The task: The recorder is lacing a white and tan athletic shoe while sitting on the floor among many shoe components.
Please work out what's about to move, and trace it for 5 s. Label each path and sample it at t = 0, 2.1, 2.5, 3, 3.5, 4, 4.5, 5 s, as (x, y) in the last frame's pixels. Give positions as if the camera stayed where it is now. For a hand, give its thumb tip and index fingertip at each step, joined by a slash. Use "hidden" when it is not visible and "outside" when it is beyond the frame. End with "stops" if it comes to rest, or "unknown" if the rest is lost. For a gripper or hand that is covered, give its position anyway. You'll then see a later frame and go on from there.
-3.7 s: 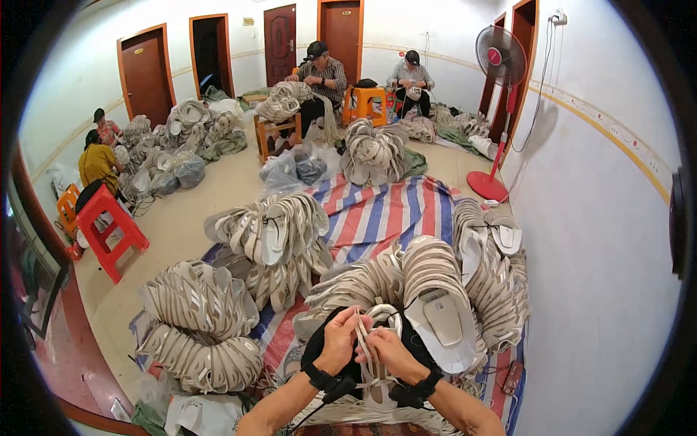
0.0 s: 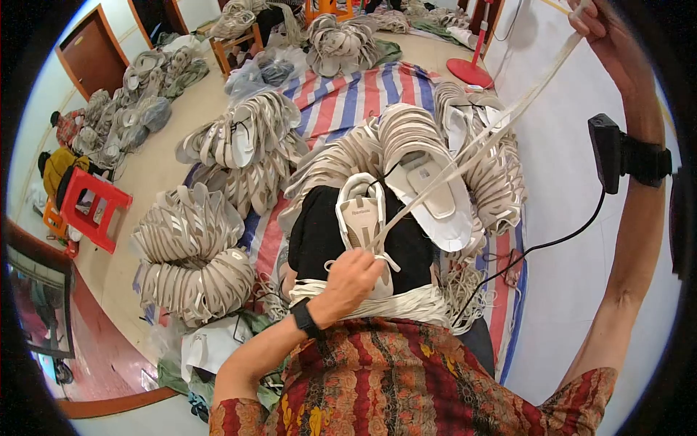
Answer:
white shoelace: (383, 234) (363, 248) (361, 254) (359, 254) (364, 249) (363, 251) (367, 246) (373, 248)
left hand: (372, 272)/(376, 263) (292, 209)/(295, 231) (228, 260)/(229, 268) (356, 216)/(347, 204) (344, 211)/(335, 199) (347, 251)/(340, 259) (164, 311)/(165, 317) (83, 356)/(84, 353)

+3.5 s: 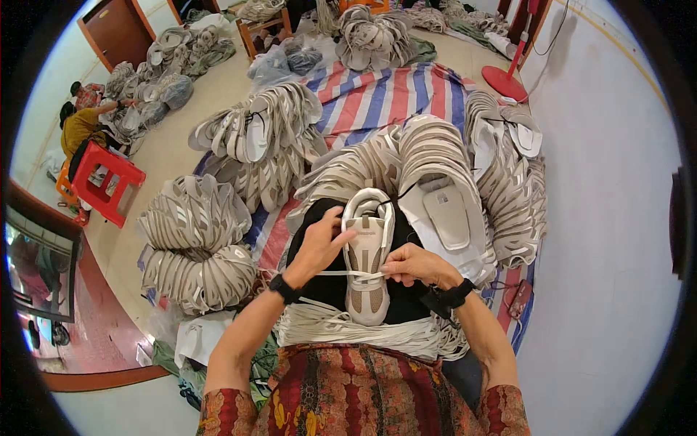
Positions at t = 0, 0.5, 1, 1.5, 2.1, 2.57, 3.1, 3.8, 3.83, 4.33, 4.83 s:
white shoelace: (366, 275) (364, 276) (365, 283) (362, 310) (366, 269) (370, 279) (372, 279) (354, 284) stops
left hand: (350, 232)/(343, 215) (347, 274)/(340, 280) (161, 305)/(162, 309) (82, 333)/(82, 330) (152, 251)/(152, 239) (371, 256)/(375, 257) (363, 253)/(368, 253) (345, 271)/(343, 275) stops
right hand: (381, 268)/(388, 279) (383, 270)/(392, 276) (587, 265)/(589, 268) unknown

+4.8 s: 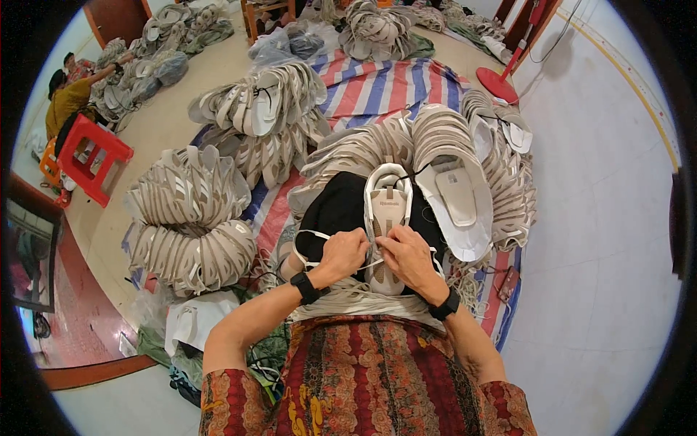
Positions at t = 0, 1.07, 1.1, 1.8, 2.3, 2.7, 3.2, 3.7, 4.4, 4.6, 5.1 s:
white shoelace: (372, 255) (376, 255) (377, 255) (390, 238) (382, 249) (389, 249) (390, 244) stops
left hand: (367, 243)/(361, 244) (373, 248)/(376, 229) (373, 249)/(376, 228) (366, 258)/(372, 253) (330, 279)/(328, 272) (340, 268)/(333, 263) (371, 249)/(359, 250) (372, 234)/(380, 221) (377, 234)/(384, 227) stops
right hand: (384, 252)/(380, 242) (385, 244)/(383, 239) (385, 244)/(383, 239) (481, 185)/(480, 171) (401, 237)/(399, 230) (422, 210)/(424, 208) (438, 224)/(436, 209) (406, 240)/(401, 230) (404, 239)/(410, 235) (412, 231)/(419, 226) (424, 229)/(427, 224)

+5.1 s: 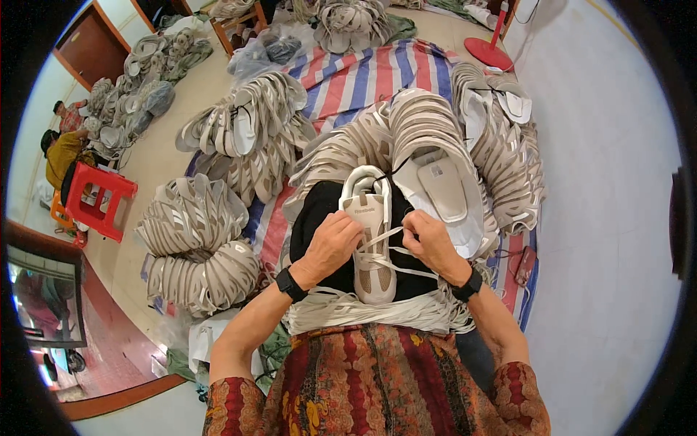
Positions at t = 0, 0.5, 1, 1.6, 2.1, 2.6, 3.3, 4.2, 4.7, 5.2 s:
white shoelace: (372, 252) (383, 256) (389, 258) (370, 248) stops
left hand: (359, 239)/(360, 233) (383, 246)/(382, 241) (385, 249)/(384, 244) (172, 225)/(170, 219) (352, 239)/(345, 229) (198, 231)/(194, 230) (348, 247)/(342, 238) (349, 252)/(338, 254) (346, 266)/(343, 243) (348, 249)/(342, 249)
right hand: (408, 232)/(410, 226) (398, 246)/(390, 227) (399, 247)/(399, 229) (391, 237)/(386, 228) (416, 265)/(409, 238) (394, 252)/(387, 236) (406, 233)/(407, 214) (483, 199)/(477, 177) (387, 247)/(387, 240) (387, 233)/(391, 230)

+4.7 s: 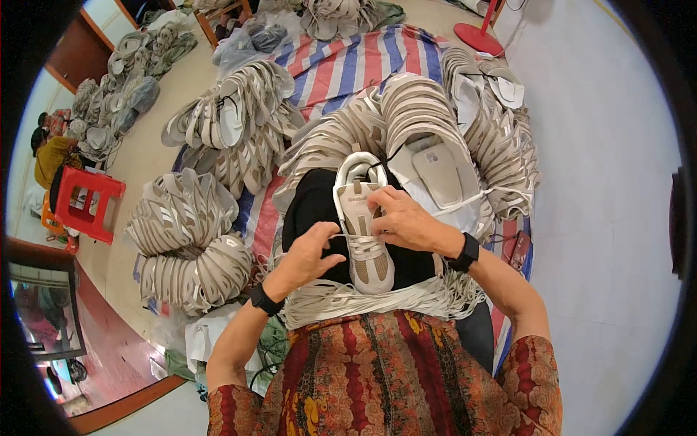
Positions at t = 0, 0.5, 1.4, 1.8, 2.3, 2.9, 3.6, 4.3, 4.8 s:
white shoelace: (366, 241) (366, 240) (372, 253) (369, 258) (356, 226) (368, 243) (358, 244) stops
left hand: (341, 257)/(337, 233) (342, 239)/(336, 239) (122, 325)/(125, 333) (129, 371)/(133, 372) (119, 313)/(117, 305) (354, 210)/(358, 209) (339, 240)/(342, 241) (344, 234)/(340, 239) (346, 234)/(341, 231)
right hand: (383, 236)/(383, 229) (382, 222)/(386, 218) (645, 218)/(645, 224) (649, 242)/(651, 240) (443, 232)/(439, 215) (391, 228)/(388, 229) (362, 233)/(360, 226) (366, 237)/(351, 227) (359, 232)/(357, 227)

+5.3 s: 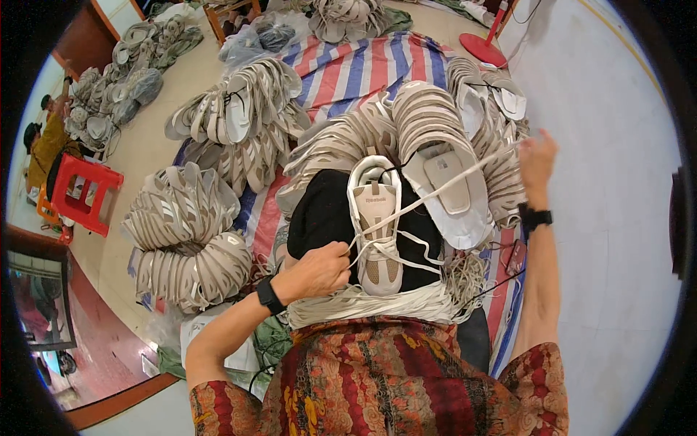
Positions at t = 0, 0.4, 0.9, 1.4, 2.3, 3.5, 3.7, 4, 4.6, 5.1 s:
white shoelace: (377, 240) (374, 242) (376, 241) (380, 242) (394, 247) (380, 231) (380, 232) (379, 232) (374, 231) (379, 238)
left hand: (345, 275)/(337, 272) (334, 275)/(324, 270) (356, 244)/(348, 244) (350, 214)/(349, 206) (394, 230)/(393, 227) (172, 218)/(171, 214) (251, 228)/(248, 205) (350, 222)/(348, 212) (219, 211)/(214, 208) (353, 235)/(350, 230)
right hand: (519, 141)/(523, 134) (390, 219)/(390, 206) (407, 216)/(402, 206) (409, 211)/(409, 198) (405, 229)/(407, 212) (430, 185)/(427, 175) (430, 231)/(431, 208) (418, 264)/(411, 230) (404, 234)/(397, 214) (405, 235)/(399, 222)

